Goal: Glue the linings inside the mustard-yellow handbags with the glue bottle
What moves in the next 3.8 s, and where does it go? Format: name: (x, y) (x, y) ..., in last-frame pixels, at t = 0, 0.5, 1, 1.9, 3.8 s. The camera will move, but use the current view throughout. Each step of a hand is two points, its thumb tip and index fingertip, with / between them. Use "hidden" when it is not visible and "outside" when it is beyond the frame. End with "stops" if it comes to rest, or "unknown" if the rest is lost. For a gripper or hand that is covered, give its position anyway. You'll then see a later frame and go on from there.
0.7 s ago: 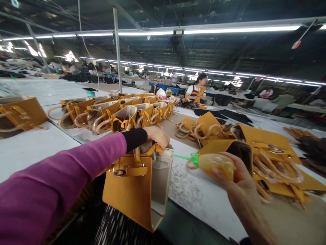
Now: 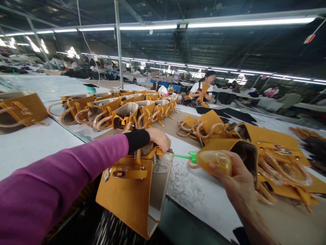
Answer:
glue bottle with green nozzle: (212, 162) (211, 167) (211, 165) (211, 169) (207, 188)
mustard-yellow handbag: (134, 191) (136, 190) (137, 190) (139, 185) (142, 183)
left hand: (164, 164)/(161, 149) (157, 160)/(158, 150) (160, 161)/(161, 150) (160, 159)/(160, 150) (165, 153)/(164, 151)
right hand: (209, 162)/(216, 154) (209, 168)/(215, 158) (210, 168)/(217, 157) (209, 172)/(215, 162) (205, 190)/(209, 179)

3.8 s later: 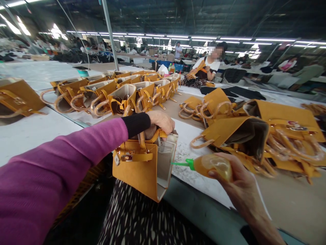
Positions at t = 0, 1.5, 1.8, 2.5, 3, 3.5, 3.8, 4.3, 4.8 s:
glue bottle with green nozzle: (211, 167) (199, 146) (192, 138) (190, 140) (192, 140) (192, 144) (193, 148) (192, 151) (191, 154)
mustard-yellow handbag: (144, 163) hidden (153, 131) (149, 134) (148, 136) (146, 140) (146, 141) (145, 143) (144, 143)
right hand: (210, 169)/(214, 158) (195, 147)/(203, 139) (190, 139)/(194, 133) (187, 141)/(192, 135) (189, 141)/(194, 136) (189, 143)/(194, 139) (191, 147)/(195, 143) (192, 150)/(194, 147) (191, 154)/(193, 149)

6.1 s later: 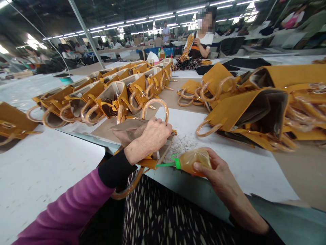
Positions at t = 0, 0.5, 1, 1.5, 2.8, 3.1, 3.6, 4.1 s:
glue bottle with green nozzle: (194, 162) (195, 160) (194, 159) (199, 160) (197, 146) (197, 150) (196, 142) (195, 140)
right hand: (194, 162)/(195, 154) (196, 159)/(195, 153) (195, 159)/(194, 153) (197, 160)/(201, 153) (193, 146)/(199, 139) (195, 150)/(199, 144) (192, 142)/(198, 135) (192, 141)/(196, 135)

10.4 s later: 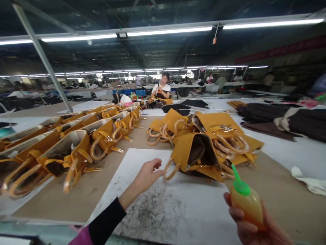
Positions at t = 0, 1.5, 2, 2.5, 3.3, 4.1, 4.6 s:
glue bottle with green nozzle: (246, 203) hidden (240, 173) (201, 161) (195, 152) (161, 149) (174, 156)
mustard-yellow handbag: (196, 155) (180, 138) (179, 192) (179, 241) (138, 186) (141, 195) (142, 199)
left hand: (166, 172)/(164, 165) (149, 130)/(148, 122) unknown

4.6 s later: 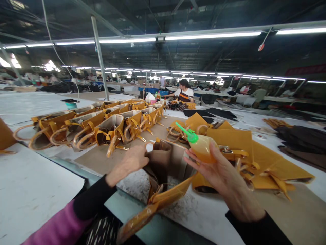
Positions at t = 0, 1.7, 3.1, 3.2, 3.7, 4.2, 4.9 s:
glue bottle with green nozzle: (203, 148) (196, 158) (209, 181) (210, 182) (215, 190) (215, 191) (231, 186)
mustard-yellow handbag: (169, 174) (170, 174) (151, 183) (151, 184) (151, 185) (151, 186) (152, 188)
left hand: (144, 161)/(144, 162) (167, 153)/(168, 154) (168, 156)/(167, 159) (168, 156)/(167, 159) (170, 158)/(169, 159) (170, 158)/(169, 160) (169, 159)/(171, 161)
right hand: (210, 141)/(198, 141) (201, 150)/(191, 150) (229, 185)/(210, 176) (229, 185)/(210, 177) (234, 198)/(218, 183) (227, 199)/(216, 184) (238, 194)/(228, 174)

